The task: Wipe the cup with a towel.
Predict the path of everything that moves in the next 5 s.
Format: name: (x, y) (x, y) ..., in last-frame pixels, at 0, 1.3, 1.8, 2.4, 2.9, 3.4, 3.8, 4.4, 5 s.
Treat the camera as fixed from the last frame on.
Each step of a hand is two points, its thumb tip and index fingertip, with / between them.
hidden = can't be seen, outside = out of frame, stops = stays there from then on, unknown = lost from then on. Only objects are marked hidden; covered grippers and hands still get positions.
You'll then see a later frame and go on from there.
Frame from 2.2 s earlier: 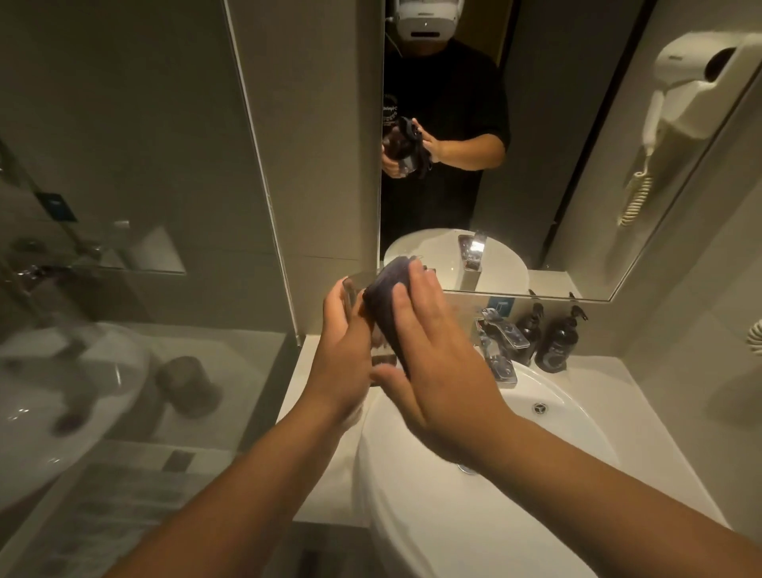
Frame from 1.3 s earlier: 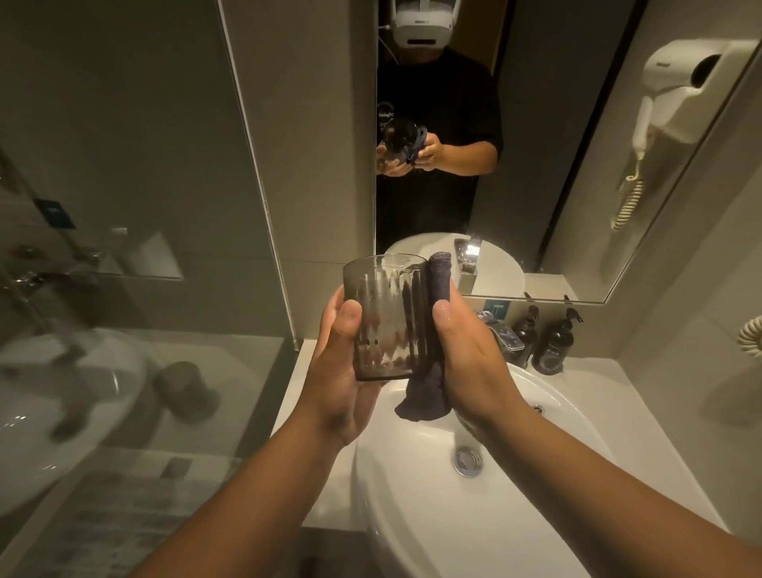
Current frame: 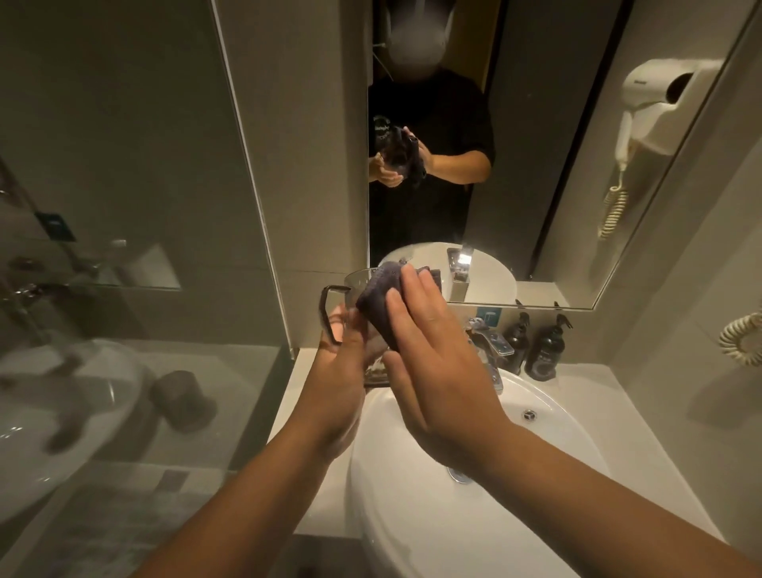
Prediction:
smoky glass mug with handle: (367, 324) (380, 354) (366, 336) (374, 336) (372, 339) (377, 338) (360, 323) (359, 336) (387, 419)
dark purple towel: (381, 300) (389, 319) (387, 333) (446, 374) (403, 330) (394, 373) (466, 383) (396, 339) (504, 502)
left hand: (365, 307)/(389, 293) (368, 320)/(415, 331) (350, 308)/(399, 311) (345, 307)/(384, 314) (354, 306)/(395, 318) (357, 313)/(404, 340) (329, 289)/(374, 296) (335, 304)/(380, 311) (399, 424)/(352, 357)
right hand: (386, 342)/(389, 285) (406, 349)/(386, 305) (396, 375)/(379, 325) (442, 351)/(410, 312) (415, 363)/(406, 314) (401, 410)/(372, 388) (481, 353)/(461, 309) (411, 377)/(399, 333) (525, 518)/(497, 480)

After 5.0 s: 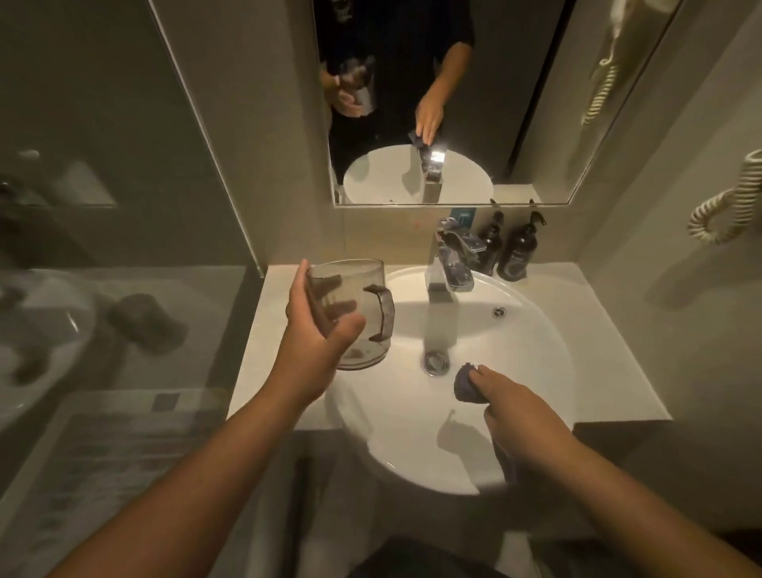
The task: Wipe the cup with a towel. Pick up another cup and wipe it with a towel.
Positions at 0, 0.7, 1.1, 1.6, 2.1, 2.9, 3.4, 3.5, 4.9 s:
smoky glass mug with handle: (350, 313) (410, 458) (418, 471) (357, 343) (290, 235) (305, 263) stops
ribbed glass tumbler: hidden (308, 317) (308, 317) (308, 317) (308, 317) (308, 317) (308, 317) (308, 315) (404, 433)
dark purple towel: (472, 386) (473, 465) (486, 471) (510, 482) hidden hidden hidden hidden (489, 473)
left hand: (364, 318)/(313, 258) (452, 492)/(370, 412) (469, 517)/(374, 441) (362, 377)/(312, 316) (304, 251)/(253, 217) (303, 274)/(293, 251) (286, 319)/(286, 308) (305, 323)/(296, 305) (437, 466)/(387, 399)
right hand: (490, 397)/(466, 368) (465, 468)/(461, 450) (453, 499)/(428, 453) (362, 381)/(366, 317) (304, 238)/(322, 215) (308, 261)/(315, 245) (308, 314)/(321, 282) (320, 326)/(318, 288) (507, 537)/(472, 467)

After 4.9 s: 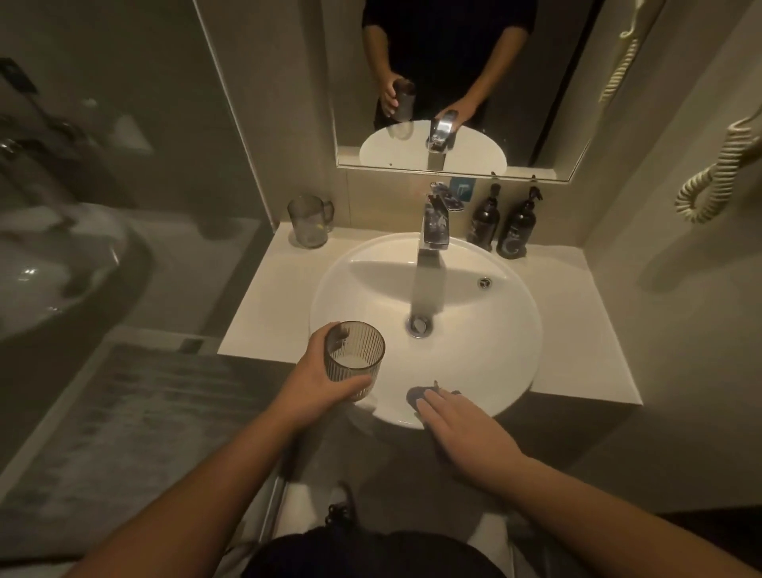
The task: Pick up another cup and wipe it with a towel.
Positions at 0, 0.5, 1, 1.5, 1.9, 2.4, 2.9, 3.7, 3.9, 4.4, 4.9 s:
ribbed glass tumbler: (354, 358) (341, 359) (362, 316) (366, 307) (378, 278) (381, 267) (383, 234) (395, 217) (397, 222) (402, 219) (408, 219)
dark purple towel: (421, 399) (433, 382) (344, 284) (337, 278) (349, 249) (354, 256) (357, 218) (335, 134) (360, 191) (341, 122) (372, 196)
left hand: (371, 382)/(343, 326) (357, 392)/(329, 326) (376, 346)/(372, 275) (375, 338)/(387, 268) (345, 233)/(383, 260) (342, 212)/(372, 223) (349, 179)/(382, 184) (361, 151)/(396, 152) (376, 133)/(411, 172) (371, 146)/(404, 154) (398, 142)/(421, 171)
right hand: (441, 469)/(420, 405) (450, 381)/(440, 366) (369, 323)/(350, 294) (361, 333)/(360, 314) (388, 311)/(378, 288) (367, 309)/(355, 282) (386, 279)/(390, 267) (377, 222)/(370, 224) (377, 276)/(386, 254) (378, 224)/(370, 212) (390, 269)/(389, 257)

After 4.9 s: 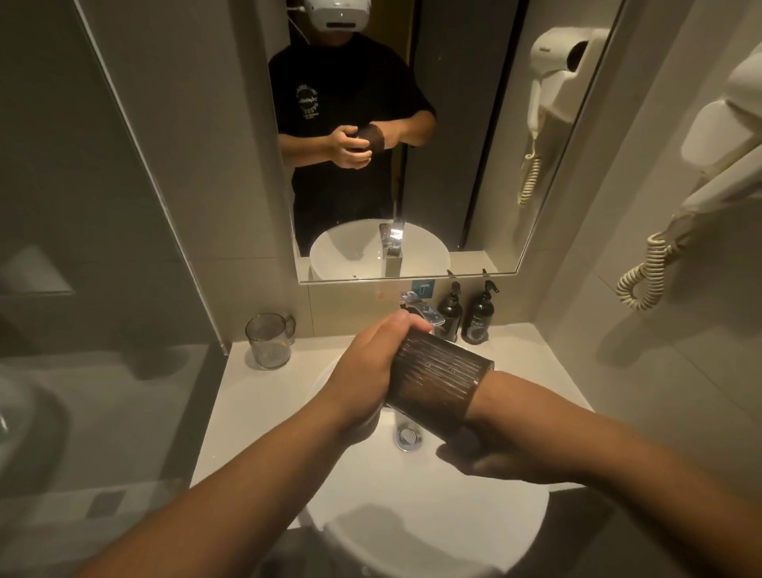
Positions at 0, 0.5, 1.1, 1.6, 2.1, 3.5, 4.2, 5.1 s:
ribbed glass tumbler: (437, 381) (431, 376) (429, 382) (427, 371) (425, 396) (415, 368) (423, 370) (420, 359)
dark purple towel: (450, 417) (462, 388) (445, 420) (440, 399) (437, 434) (460, 370) (468, 358) (460, 321)
left hand: (418, 310)/(445, 334) (391, 323)/(422, 313) (402, 315)/(434, 328) (380, 284)/(426, 300) (403, 331)/(434, 349) (393, 356)/(430, 364) (396, 343)/(444, 351) (409, 317)/(456, 330)
right hand: (435, 448)/(424, 428) (451, 416)/(401, 364) (413, 443)/(396, 391) (443, 436)/(440, 414) (421, 456)/(417, 440) (432, 413)/(441, 326) (454, 402)/(457, 327) (449, 367)/(454, 296)

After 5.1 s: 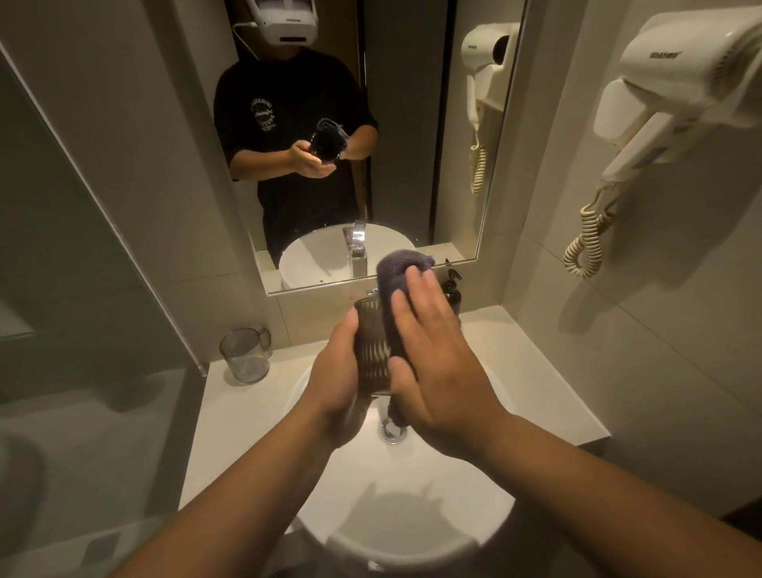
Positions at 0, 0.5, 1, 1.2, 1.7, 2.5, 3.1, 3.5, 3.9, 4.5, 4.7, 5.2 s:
ribbed glass tumbler: (374, 346) (395, 334) (387, 328) (389, 324) (390, 337) (392, 335) (398, 331) (393, 341) (390, 342) (390, 337) (392, 342) (387, 348)
dark purple towel: (399, 304) (421, 335) (417, 327) (414, 310) (421, 334) (414, 308) (425, 325) (407, 312) (400, 295) (397, 291) (400, 300) (468, 352)
left hand: (358, 308)/(405, 315) (357, 296)/(418, 307) (349, 283)/(413, 299) (352, 276)/(398, 292) (343, 288)/(408, 304) (351, 280)/(400, 298) (357, 274)/(424, 300) (367, 278)/(409, 294) (374, 272)/(410, 278) (373, 267)/(410, 277) (376, 277)/(421, 292) (365, 302)/(392, 322)
right hand: (392, 347)/(391, 282) (438, 310)/(433, 260) (427, 315)/(423, 259) (423, 313)/(422, 258) (432, 321)/(428, 265) (423, 323)/(421, 264) (434, 315)/(432, 261) (418, 332)/(417, 270) (405, 336)/(408, 279) (407, 329)/(409, 273) (412, 336)/(410, 279) (473, 338)/(459, 306)

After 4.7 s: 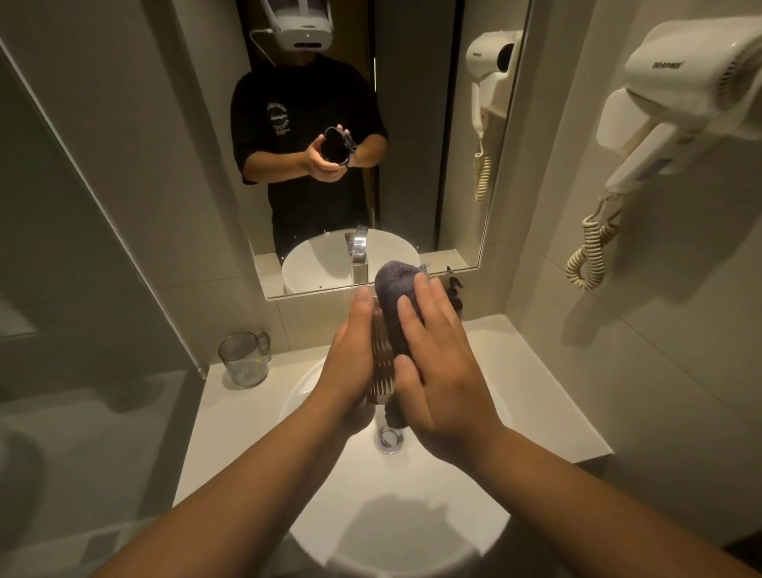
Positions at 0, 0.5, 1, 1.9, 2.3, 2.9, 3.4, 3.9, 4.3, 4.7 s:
ribbed glass tumbler: (381, 354) (379, 358) (367, 336) (346, 342) (345, 363) (374, 464) (368, 535) (332, 435) (299, 348) (302, 329)
dark purple towel: (394, 310) (464, 363) (377, 363) (360, 362) (397, 426) (406, 502) (402, 539) (442, 559) (442, 559) hidden
left hand: (366, 288)/(412, 303) (357, 311)/(385, 332) (344, 314)/(384, 340) (337, 329)/(375, 354) (316, 328)/(349, 341) (390, 449)/(334, 412) (399, 543)/(319, 470) (360, 468)/(296, 384) (308, 372)/(288, 332) (310, 345)/(297, 321)
right hand: (399, 350)/(399, 291) (465, 351)/(453, 317) (380, 421)/(355, 388) (387, 411)/(358, 368) (423, 447)/(394, 422) (433, 543)/(416, 506) outside/(416, 534) (343, 475)/(335, 396) (305, 372)/(308, 331) (309, 347)/(308, 320)

